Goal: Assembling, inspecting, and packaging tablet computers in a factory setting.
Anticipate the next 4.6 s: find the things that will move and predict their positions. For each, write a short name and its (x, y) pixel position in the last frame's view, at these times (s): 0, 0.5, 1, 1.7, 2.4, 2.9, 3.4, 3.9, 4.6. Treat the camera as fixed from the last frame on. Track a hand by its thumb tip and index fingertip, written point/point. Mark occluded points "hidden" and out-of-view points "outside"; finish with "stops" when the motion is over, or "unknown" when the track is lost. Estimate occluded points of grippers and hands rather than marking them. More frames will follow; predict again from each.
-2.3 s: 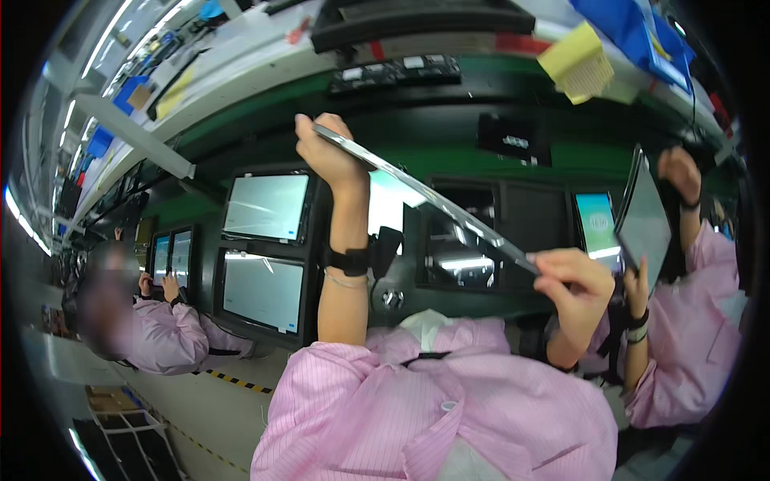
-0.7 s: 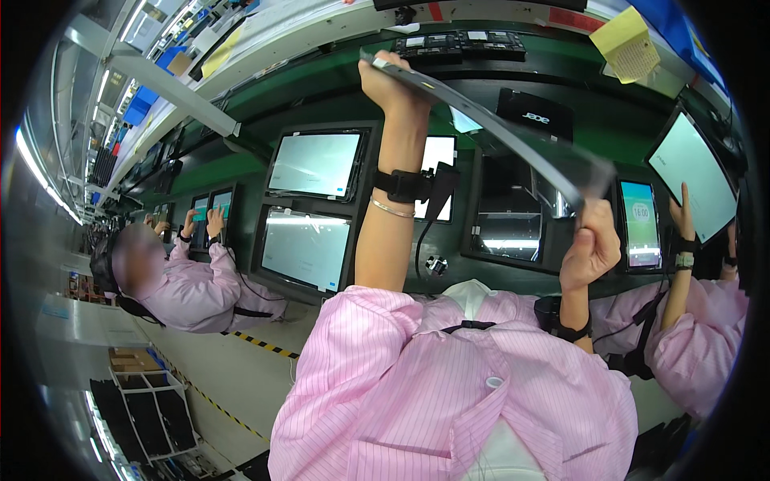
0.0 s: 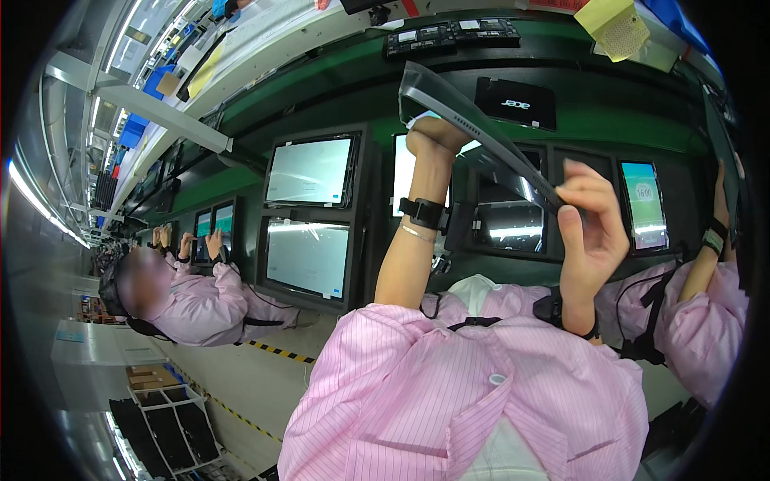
gray-backed tablet in clear film: (487, 142) (493, 148) (545, 187) (587, 213) (582, 188) (580, 149) (570, 98) (530, 91) (530, 91)
Acer tablet with black bezel: (516, 103) (516, 103) (516, 103) (481, 111) (496, 69) (463, 90) (421, 240) (347, 343) (304, 410)
black two-slot foam tray: (544, 204) (544, 204) (544, 204) (544, 204) (553, 164) (544, 135) (537, 99) (498, 97) (498, 97)
tablet with dark glossy screen: (509, 210) (509, 210) (509, 210) (509, 210) (510, 200) (517, 142) (517, 103) (466, 99) (466, 99)
left hand: (416, 120)/(430, 105) (414, 134)/(423, 115) (484, 107)/(494, 128) (440, 113)/(418, 119) (455, 95)/(453, 100) (409, 145)/(406, 148) (381, 280)/(380, 285) (302, 378)/(298, 381) (294, 437)/(295, 445)
right hand: (559, 207)/(563, 193) (584, 204)/(578, 192) (595, 212)/(593, 205) (587, 260)/(575, 283) (545, 267)/(564, 236) (548, 209)/(564, 180) (556, 142)/(561, 116) (442, 263)/(437, 248) (448, 240)/(447, 229)

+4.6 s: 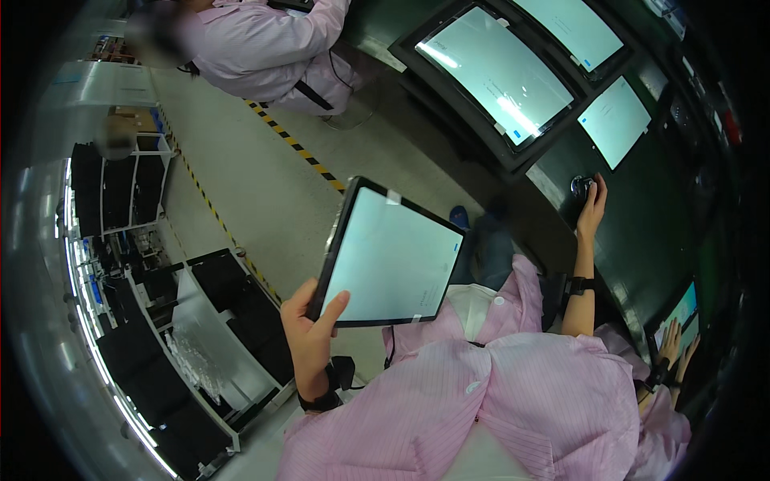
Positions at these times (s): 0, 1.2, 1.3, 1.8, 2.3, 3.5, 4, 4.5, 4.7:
Acer tablet with black bezel: (391, 259) (606, 113) (604, 114) hidden hidden hidden hidden hidden hidden
tablet with bright white screen: (615, 121) (639, 162) (633, 160) (590, 143) (619, 155) (624, 164) stops
left hand: (345, 293)/(337, 304) (590, 151)/(602, 128) (587, 155)/(600, 131) (555, 174)/(558, 141) (604, 211)/(610, 192) (439, 438)/(446, 435) outside outside outside/(518, 480)
right hand: (597, 185)/(597, 175) (657, 168)/(660, 169) (653, 165)/(657, 165) (611, 148)/(616, 159) (627, 205)/(620, 210) (399, 425)/(400, 418) (408, 465)/(408, 458) (443, 478)/(444, 469) (448, 475)/(449, 463)

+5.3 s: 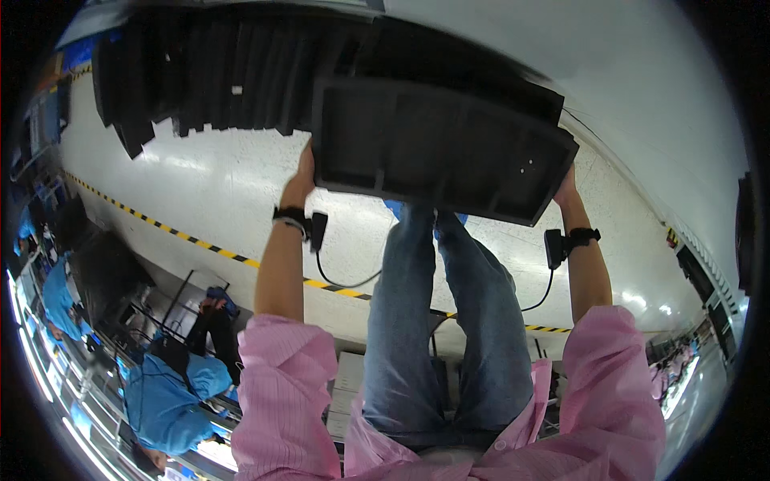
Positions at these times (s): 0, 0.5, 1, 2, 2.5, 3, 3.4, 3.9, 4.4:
stack of long black foam trays: (439, 150) (444, 177) (493, 341) (556, 456) (592, 416) (595, 404) (600, 379) (601, 342) (601, 341)
left hand: (317, 135)/(332, 139) (320, 151)/(336, 152) (375, 345)/(347, 286) (595, 444)/(601, 400) (639, 389)/(636, 374) (624, 394)/(624, 384) (618, 377)/(617, 370) (611, 347)/(608, 342) (613, 349)/(610, 343)
right hand: (570, 146)/(544, 144) (564, 182)/(539, 176) (605, 360)/(593, 336) (526, 480)/(522, 461) (542, 448)/(531, 439) (554, 426)/(554, 416) (558, 406)/(554, 398) (527, 372)/(525, 368) (545, 375)/(543, 382)

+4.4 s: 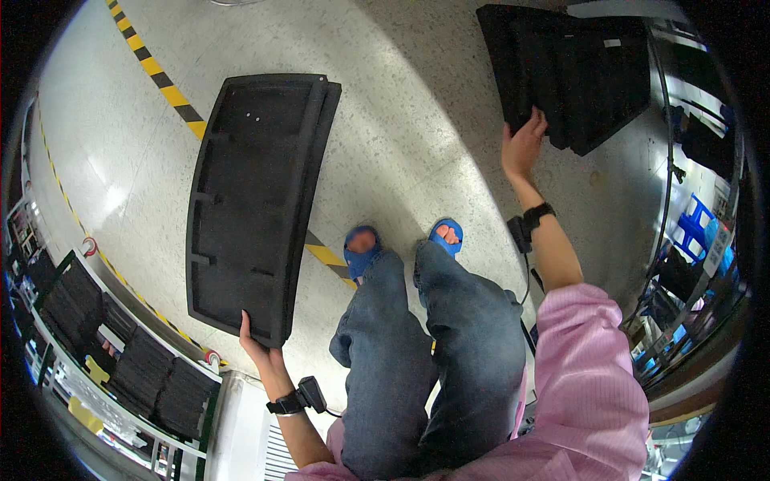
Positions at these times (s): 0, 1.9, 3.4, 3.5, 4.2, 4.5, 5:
stack of long black foam trays: (255, 204) (192, 311) outside outside hidden hidden (420, 464)
bundle of black foam trays with white label: (565, 78) (480, 167) (674, 421) (672, 418) hidden hidden (662, 444)
left hand: (242, 313)/(253, 301) (234, 444)/(238, 424) outside outside unknown
right hand: (507, 123)/(536, 107) (496, 239)/(467, 237) (617, 469)/(618, 457) (619, 464)/(618, 452) unknown

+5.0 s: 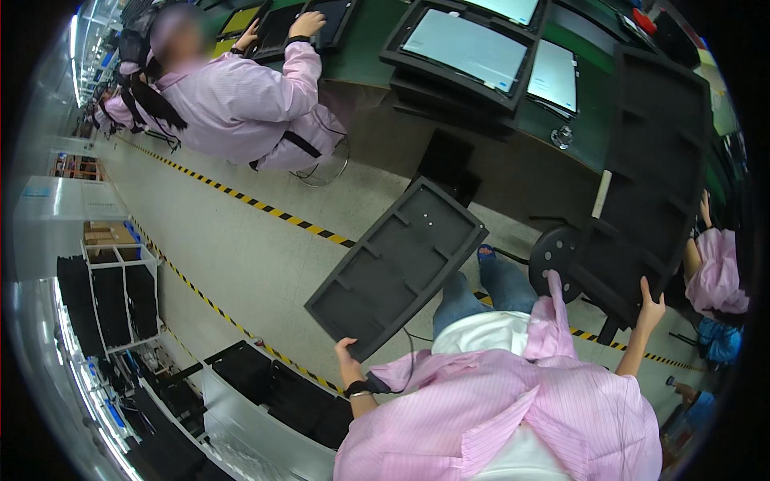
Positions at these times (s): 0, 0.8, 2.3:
bundle of black foam trays with white label: (644, 186) (483, 190) (629, 132)
left hand: (352, 340)/(351, 335) (440, 307)/(441, 264) (426, 220)/(410, 206)
right hand: (645, 279)/(650, 279) (577, 296)/(589, 269) (610, 157)/(623, 141)

